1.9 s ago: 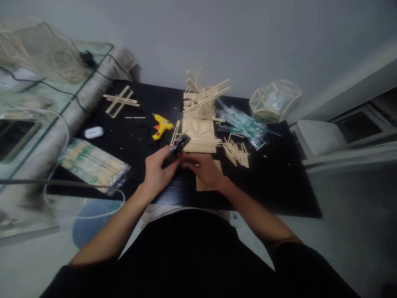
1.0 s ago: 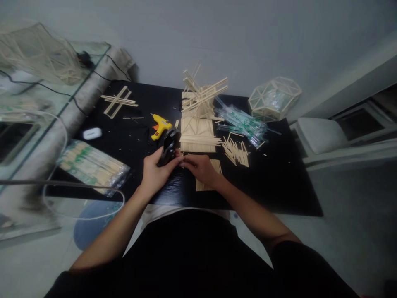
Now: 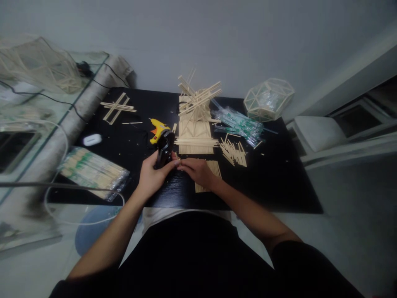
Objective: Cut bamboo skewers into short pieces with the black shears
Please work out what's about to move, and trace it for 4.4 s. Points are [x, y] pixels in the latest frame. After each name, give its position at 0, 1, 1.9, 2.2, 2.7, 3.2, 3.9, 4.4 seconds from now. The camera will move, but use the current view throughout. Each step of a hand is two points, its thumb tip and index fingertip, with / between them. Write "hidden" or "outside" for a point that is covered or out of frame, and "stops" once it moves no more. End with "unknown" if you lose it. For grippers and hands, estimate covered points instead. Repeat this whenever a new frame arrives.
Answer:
black shears: [164, 148] [167, 162] [169, 165] [169, 165] [156, 159] [157, 168] [172, 170] [173, 171]
bamboo skewer piece: hidden hidden hidden hidden [178, 164] [181, 173] [183, 160] [185, 160]
left hand: [179, 160]/[174, 158] [158, 172]/[160, 156] [151, 174]/[157, 167] [148, 173]/[154, 170] [145, 169]/[146, 159] [161, 173]/[155, 173] [176, 171]/[172, 180] [177, 173]/[174, 179]
right hand: [178, 168]/[175, 168] [177, 167]/[177, 168] [178, 167]/[177, 169] [178, 167]/[178, 169] [179, 165]/[177, 163] [178, 166]/[178, 167] [188, 166]/[186, 173] [191, 166]/[191, 176]

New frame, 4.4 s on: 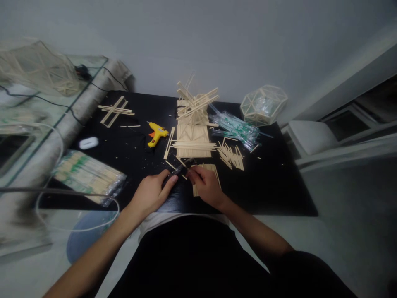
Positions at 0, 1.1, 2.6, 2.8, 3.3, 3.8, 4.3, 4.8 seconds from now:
black shears: [171, 175] [180, 174] [159, 162] [154, 163] [154, 161] [153, 162] [152, 166] [145, 163]
bamboo skewer piece: [183, 164] [194, 168] [239, 169] [235, 173] [220, 178] [219, 180] hidden hidden
left hand: [175, 177]/[171, 183] [183, 175]/[175, 184] [155, 167]/[155, 185] [150, 162]/[153, 182] [150, 162]/[153, 181] [150, 162]/[153, 181] [148, 161]/[153, 181] [139, 158]/[148, 179]
right hand: [189, 170]/[188, 180] [194, 171]/[193, 171] [231, 150]/[236, 153] [229, 163]/[233, 161] [216, 166]/[218, 166] [212, 170]/[211, 171] [136, 238]/[141, 209] [131, 246]/[131, 245]

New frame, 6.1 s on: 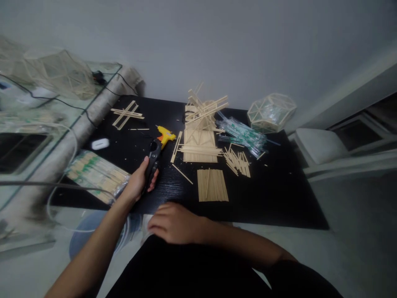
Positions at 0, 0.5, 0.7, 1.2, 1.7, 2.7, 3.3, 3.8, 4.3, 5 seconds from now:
bamboo skewer piece: [182, 173] [182, 173] [182, 179] [189, 178] [188, 176] [212, 177] [214, 179] hidden hidden hidden
right hand: [148, 230]/[148, 230] [176, 200]/[177, 187] [180, 197]/[178, 193] [187, 193]/[182, 189] [192, 189]/[187, 185] [213, 182]/[213, 185] [208, 184]/[221, 167] [217, 183]/[220, 170] [218, 182]/[220, 170] [223, 153]/[218, 154]

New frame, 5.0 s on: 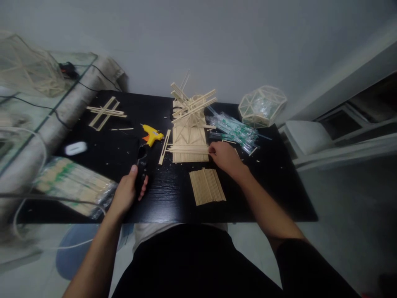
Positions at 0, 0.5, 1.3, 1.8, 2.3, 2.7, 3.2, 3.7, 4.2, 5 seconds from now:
black shears: [141, 167] [142, 169] [150, 165] [208, 104] [213, 109] [215, 111] [215, 111] [213, 113] [206, 124] [182, 189]
long bamboo skewer: [191, 152] [192, 153] [194, 130] [218, 118] [228, 107] [229, 108] [226, 114] [223, 119] hidden hidden
left hand: [136, 164]/[146, 183] [137, 164]/[147, 183] [144, 163]/[155, 179] [204, 115]/[198, 113] [210, 120]/[199, 120] [211, 122]/[197, 125] [211, 121]/[197, 125] [211, 120]/[195, 129] [204, 131]/[187, 143] [181, 194]/[176, 196]
right hand: [214, 152]/[209, 153] [216, 153]/[210, 154] [193, 133]/[191, 132] [226, 113]/[219, 110] [235, 108]/[229, 117] [235, 109]/[228, 120] [233, 109]/[226, 116] [231, 110]/[227, 123] [220, 122]/[218, 133] [196, 187]/[198, 197]

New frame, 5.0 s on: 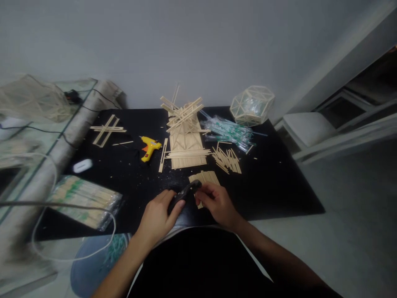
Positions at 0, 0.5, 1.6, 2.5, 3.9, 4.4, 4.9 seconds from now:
black shears: [183, 194] [184, 194] [178, 189] [184, 190] [179, 189] [144, 176] [115, 181]
long bamboo skewer: hidden hidden [213, 212] [203, 201] [206, 219] [186, 186] [160, 192]
left hand: [182, 199]/[179, 202] [182, 199]/[177, 206] [177, 192]/[168, 210] [184, 199]/[174, 198] [186, 197]/[186, 210] [166, 188]/[163, 186] [143, 181]/[141, 185]
right hand: [194, 190]/[198, 199] [194, 191]/[195, 200] [198, 189]/[194, 194] [199, 187]/[197, 195] [205, 182]/[203, 181] [214, 180]/[217, 184] [209, 184]/[206, 183]

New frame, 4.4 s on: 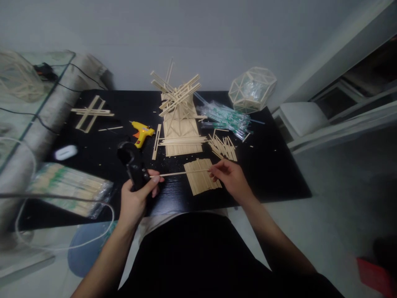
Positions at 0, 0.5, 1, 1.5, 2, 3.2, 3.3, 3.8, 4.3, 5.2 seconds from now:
black shears: [134, 164] [101, 168] [138, 174] [130, 156] [111, 161] [151, 169] [155, 168] [148, 166] [142, 169] [153, 180]
short bamboo measuring stick: hidden [200, 171] [198, 168] [178, 185] [174, 183] hidden hidden hidden hidden hidden
long bamboo skewer: [180, 173] [153, 180] [165, 178] [159, 173] [151, 173] hidden hidden [167, 173] [162, 176] hidden
left hand: [159, 176]/[156, 174] [134, 169]/[131, 173] [151, 174]/[146, 173] [147, 163]/[142, 164] [132, 164]/[127, 165] [163, 175]/[161, 169] [165, 175]/[163, 170] [168, 176]/[162, 175] [164, 181]/[158, 173] [146, 191]/[143, 172]
right hand: [209, 167]/[212, 171] [204, 171]/[201, 170] [197, 172]/[198, 175] [187, 170]/[186, 171] [181, 180]/[178, 184] [168, 178]/[163, 179] [168, 177]/[164, 179] [168, 178]/[168, 181] [167, 180]/[166, 182] [168, 179]/[164, 182]

